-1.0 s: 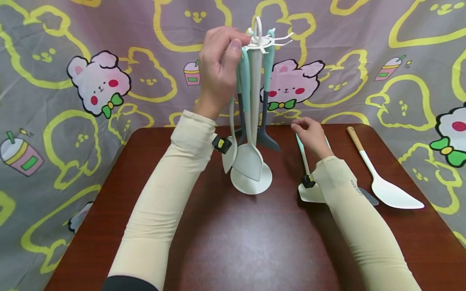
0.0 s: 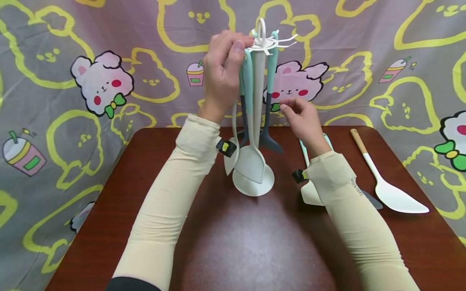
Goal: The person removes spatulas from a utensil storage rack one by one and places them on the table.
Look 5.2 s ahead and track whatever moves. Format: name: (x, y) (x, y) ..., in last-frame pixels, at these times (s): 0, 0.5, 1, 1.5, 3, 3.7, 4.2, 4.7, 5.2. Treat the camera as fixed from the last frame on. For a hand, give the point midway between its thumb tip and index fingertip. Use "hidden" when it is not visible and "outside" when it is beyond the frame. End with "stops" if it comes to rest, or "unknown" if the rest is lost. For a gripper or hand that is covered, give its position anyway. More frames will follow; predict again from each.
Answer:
right hand: (281, 105) (282, 99) (278, 90) (272, 91) (267, 100) (267, 99) (268, 98) (269, 98) (271, 95)

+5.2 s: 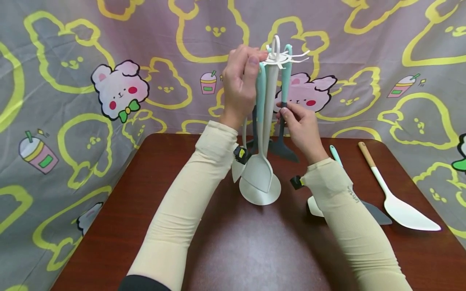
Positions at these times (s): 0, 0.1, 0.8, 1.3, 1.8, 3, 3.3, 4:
dark gray flat spatula with teal handle: (283, 114) (284, 113) (285, 111) (289, 113) (292, 116) (290, 136) (289, 146) (283, 169)
right hand: (280, 106) (280, 106) (282, 103) (286, 105) (289, 108) (288, 126) (287, 135) (280, 156)

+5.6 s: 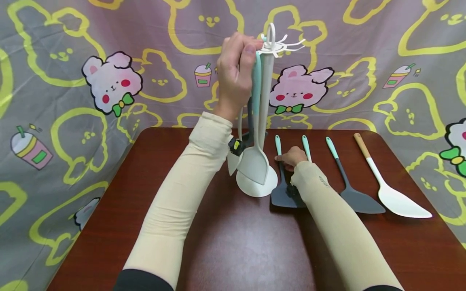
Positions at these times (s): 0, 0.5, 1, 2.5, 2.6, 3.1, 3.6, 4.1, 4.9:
left hand: (256, 47) (258, 47) (226, 49) (214, 114) (215, 115) (221, 117) (224, 121) (227, 125) (232, 125)
right hand: (279, 161) (290, 147) (295, 110) (283, 43) (280, 44) (274, 47) (275, 48) (278, 49) (279, 50)

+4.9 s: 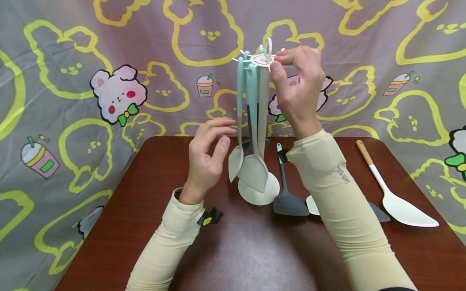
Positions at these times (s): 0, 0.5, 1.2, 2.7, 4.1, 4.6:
white spatula with teal handle: (255, 133) (255, 133) (255, 133) (255, 134) (252, 141) (249, 140)
left hand: (231, 134) (232, 133) (239, 131) (259, 127) (257, 135) (254, 133)

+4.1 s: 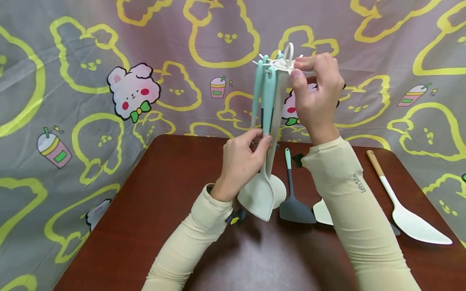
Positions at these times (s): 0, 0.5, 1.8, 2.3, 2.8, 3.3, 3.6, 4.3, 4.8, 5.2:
white spatula with teal handle: (265, 144) (262, 143) (240, 138) (216, 137) (197, 139) (181, 148) (171, 152) (156, 154) (152, 155) (151, 158)
left hand: (269, 138) (267, 136) (244, 132) (219, 129) (200, 129) (184, 135) (173, 141) (158, 144) (154, 145) (152, 150)

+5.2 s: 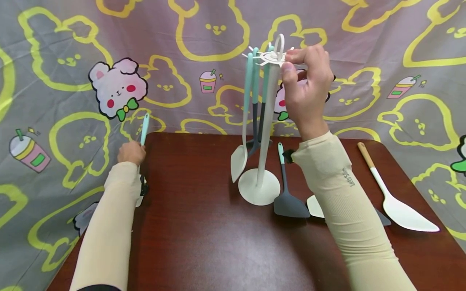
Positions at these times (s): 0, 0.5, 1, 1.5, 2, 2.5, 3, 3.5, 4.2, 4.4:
white spatula with teal handle: (140, 158) (141, 161) (143, 164) (141, 167) (142, 168) (142, 169) (140, 170) (137, 173) stops
left hand: (142, 149) (142, 156) (143, 161) (140, 163) (141, 163) (139, 161) (152, 130) (172, 114) (202, 108) (215, 112)

